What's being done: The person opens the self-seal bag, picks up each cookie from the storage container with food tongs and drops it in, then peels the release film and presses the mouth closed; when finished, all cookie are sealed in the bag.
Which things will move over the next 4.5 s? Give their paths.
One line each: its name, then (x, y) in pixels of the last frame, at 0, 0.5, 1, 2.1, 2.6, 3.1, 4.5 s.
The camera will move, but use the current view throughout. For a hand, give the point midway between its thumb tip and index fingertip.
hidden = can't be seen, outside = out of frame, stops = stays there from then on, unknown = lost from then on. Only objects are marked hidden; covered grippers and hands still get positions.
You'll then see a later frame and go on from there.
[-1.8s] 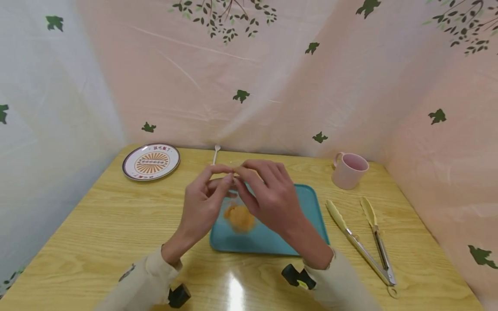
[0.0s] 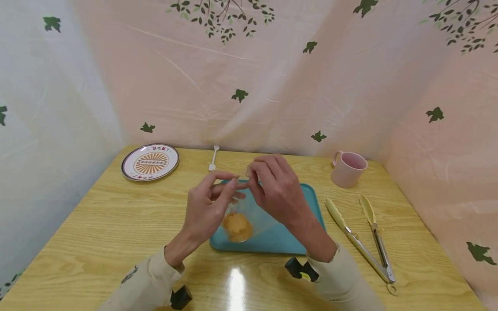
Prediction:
clear self-seal bag with cookies: (244, 212) (244, 203) (241, 201) (235, 197) (236, 197) (225, 198) (228, 201)
thin release film strip: hidden (266, 168) (281, 165) (306, 165) (307, 166) (318, 169) (292, 206)
left hand: (239, 182) (228, 179) (220, 175) (212, 171) stops
right hand: (251, 170) (284, 160) (308, 159) (341, 155) (346, 156) (351, 159) (316, 207)

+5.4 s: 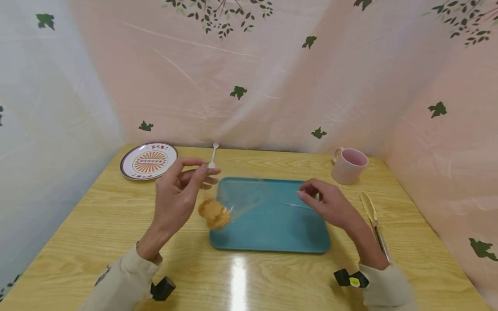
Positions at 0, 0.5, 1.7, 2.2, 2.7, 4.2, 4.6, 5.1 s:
clear self-seal bag with cookies: (226, 199) (238, 201) (255, 201) (257, 200) (257, 199) (241, 210) stops
left hand: (209, 167) (221, 165) (214, 161) (212, 164) (217, 168) (248, 186) (242, 184) (225, 179)
right hand: (299, 194) (269, 199) (297, 170) (302, 176) (303, 178) (258, 193) (260, 199) (280, 200)

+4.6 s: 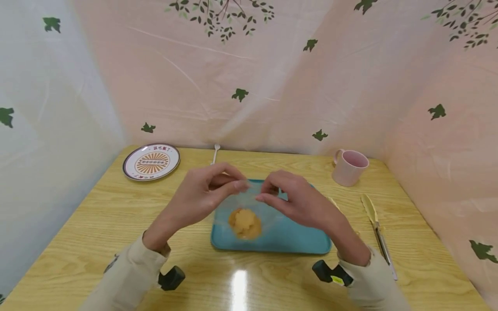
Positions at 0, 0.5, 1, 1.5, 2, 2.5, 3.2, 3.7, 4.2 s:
clear self-seal bag with cookies: (247, 213) (247, 211) (246, 206) (236, 207) (207, 219) (180, 228) (185, 223) stops
left hand: (245, 185) (228, 180) (216, 178) (203, 180) (174, 192) (144, 202) (163, 187) (167, 186) (170, 185)
right hand: (262, 200) (282, 201) (284, 201) (270, 198) (243, 211) (218, 220) (212, 197) stops

